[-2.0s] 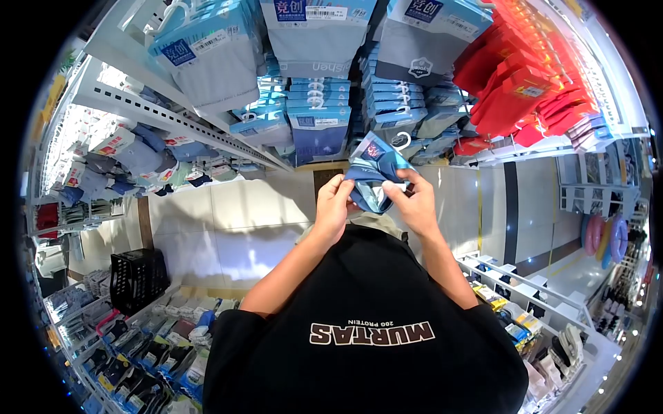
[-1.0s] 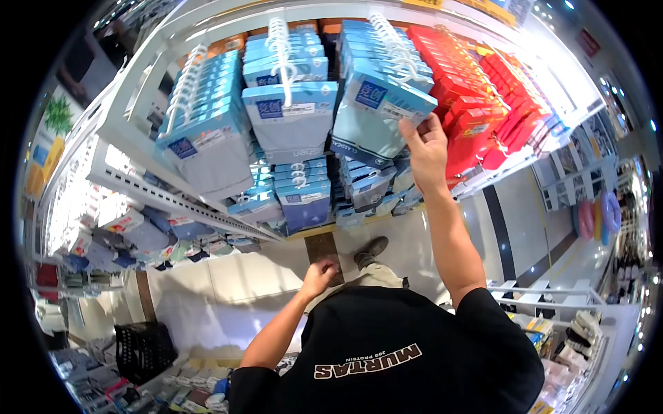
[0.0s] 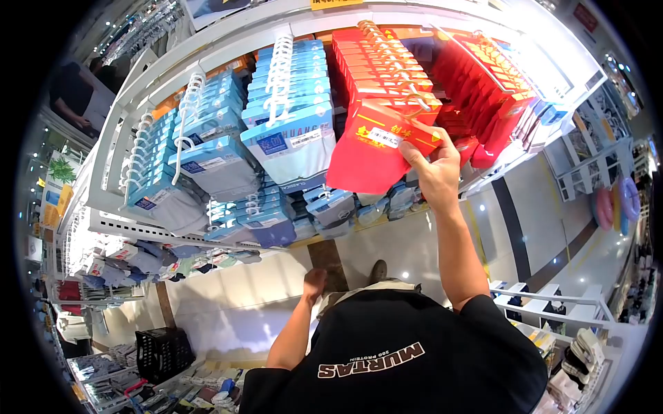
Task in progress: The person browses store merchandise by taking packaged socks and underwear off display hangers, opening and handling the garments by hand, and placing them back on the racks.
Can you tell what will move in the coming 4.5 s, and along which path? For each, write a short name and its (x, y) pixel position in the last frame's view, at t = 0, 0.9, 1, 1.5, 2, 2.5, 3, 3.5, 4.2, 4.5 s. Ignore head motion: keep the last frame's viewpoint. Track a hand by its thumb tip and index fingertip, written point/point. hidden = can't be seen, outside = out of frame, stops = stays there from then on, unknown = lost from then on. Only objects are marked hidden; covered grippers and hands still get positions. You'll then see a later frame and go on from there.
red underwear pack with gold hook: (378, 147) (399, 224) (400, 226) (411, 227) (410, 225) (408, 223) (409, 221) (450, 190) (400, 147) (396, 147)
left hand: (325, 272)/(326, 275) (394, 252)/(394, 241) (395, 246)/(392, 235) (408, 236)/(409, 227) (412, 237)/(412, 233) (407, 236)/(410, 232) (398, 234)/(407, 229) (407, 245)/(409, 249) (400, 255)/(401, 257) (403, 257)/(404, 259)
right hand: (404, 144)/(416, 129) (425, 208)/(424, 188) (421, 226)/(417, 213) (430, 225)/(423, 226) (420, 239)/(419, 223) (423, 227)/(416, 221) (425, 221)/(420, 223) (468, 187)/(469, 178) (418, 158)/(417, 141) (420, 180)/(422, 163)

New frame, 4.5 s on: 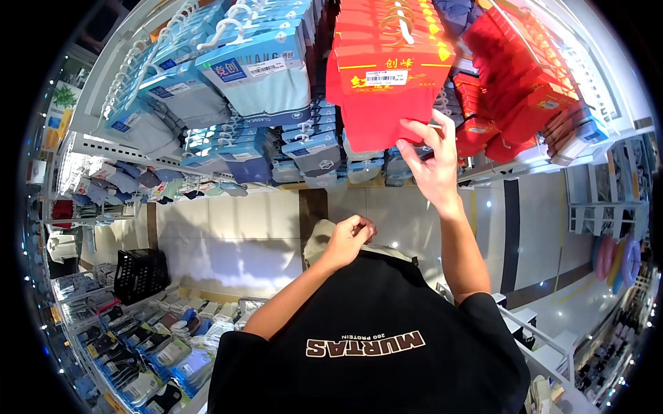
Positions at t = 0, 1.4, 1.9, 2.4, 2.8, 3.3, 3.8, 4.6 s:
pale gray underwear pack: (363, 154) (388, 204) (369, 210) (362, 218) (370, 213) (389, 174) (376, 149) hidden
left hand: (370, 228)/(372, 230) (380, 214)/(383, 212) (372, 214)/(373, 217) (362, 223)/(362, 221) (362, 230)/(366, 225) (357, 224)/(359, 226) (346, 226)/(349, 227) (367, 202)/(366, 205)
right hand: (405, 142)/(410, 122) (415, 189)/(422, 169) (375, 226)/(374, 215) (375, 214)/(368, 222) (364, 234)/(367, 222) (395, 178)/(391, 165) (387, 156)/(383, 157) (427, 160)/(435, 151)

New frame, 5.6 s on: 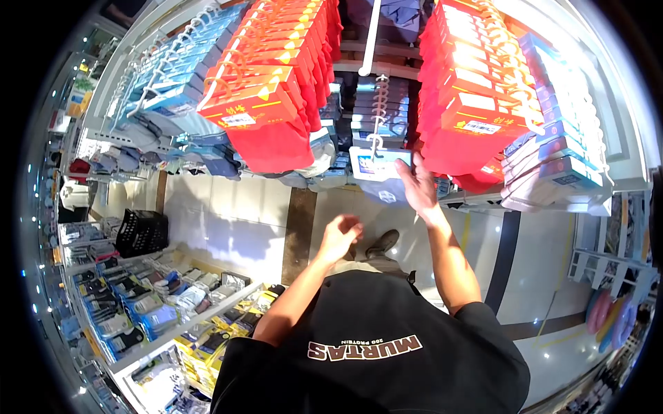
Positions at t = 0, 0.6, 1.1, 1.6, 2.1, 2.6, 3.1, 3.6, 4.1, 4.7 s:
dark gray underwear pack: (381, 174) (371, 219) (352, 222) (340, 211) (344, 218) (350, 218) (358, 216) (382, 159) (374, 153) (374, 153)
red underwear pack with gold hook: (468, 140) (468, 140) (468, 140) (468, 140) (468, 140) (468, 140) (468, 140) (468, 140) (468, 140) (445, 114)
left hand: (362, 225)/(359, 220) (341, 215)/(354, 220) (332, 217)/(343, 223) (321, 222)/(323, 219) (323, 223)/(328, 221) (324, 217)/(332, 215) (332, 225)/(334, 224) stops
right hand: (397, 164)/(395, 152) (391, 213)/(386, 205) (330, 247)/(342, 229) (328, 229)/(331, 227) (339, 216)/(341, 224) (344, 225)/(348, 226) (367, 214)/(377, 198) (388, 164)/(396, 150) (404, 180)/(412, 171) (471, 133)/(501, 124)

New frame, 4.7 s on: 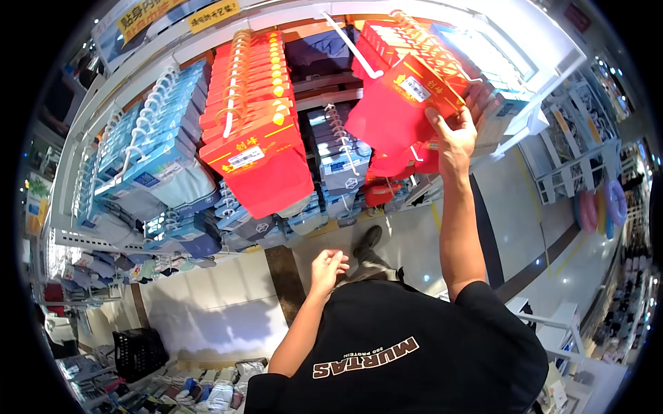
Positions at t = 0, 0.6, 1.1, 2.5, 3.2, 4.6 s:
red underwear pack with gold hook: (404, 106) (435, 162) (364, 225) (346, 240) (345, 239) (426, 185)
left hand: (340, 252)/(342, 253) (368, 248)/(367, 238) (352, 252)/(352, 241) (332, 255)/(325, 240) (332, 253)/(322, 244) (337, 257)/(340, 259)
right hand: (433, 107)/(447, 94) (474, 146)/(475, 124) (381, 215)/(375, 208) (359, 232)/(354, 233) (351, 241)/(348, 238) (436, 190)/(444, 167)

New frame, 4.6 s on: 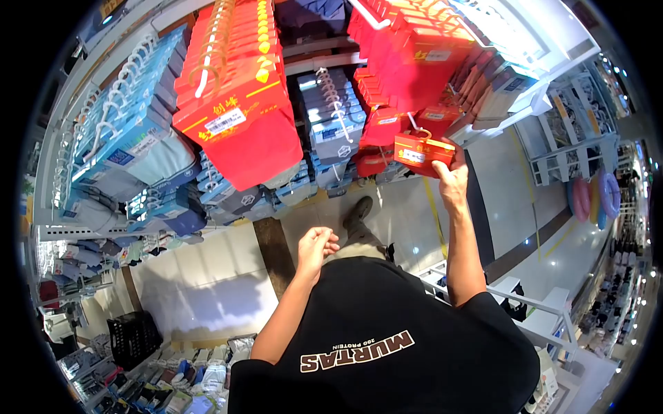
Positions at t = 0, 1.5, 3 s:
pale beige underwear pack: (504, 96) (504, 96) (474, 183)
left hand: (327, 231)/(331, 232) (306, 270)/(304, 278) (462, 189)/(467, 183)
right hand: (436, 161)/(445, 138) (514, 112)/(522, 106) (483, 183)/(479, 174)

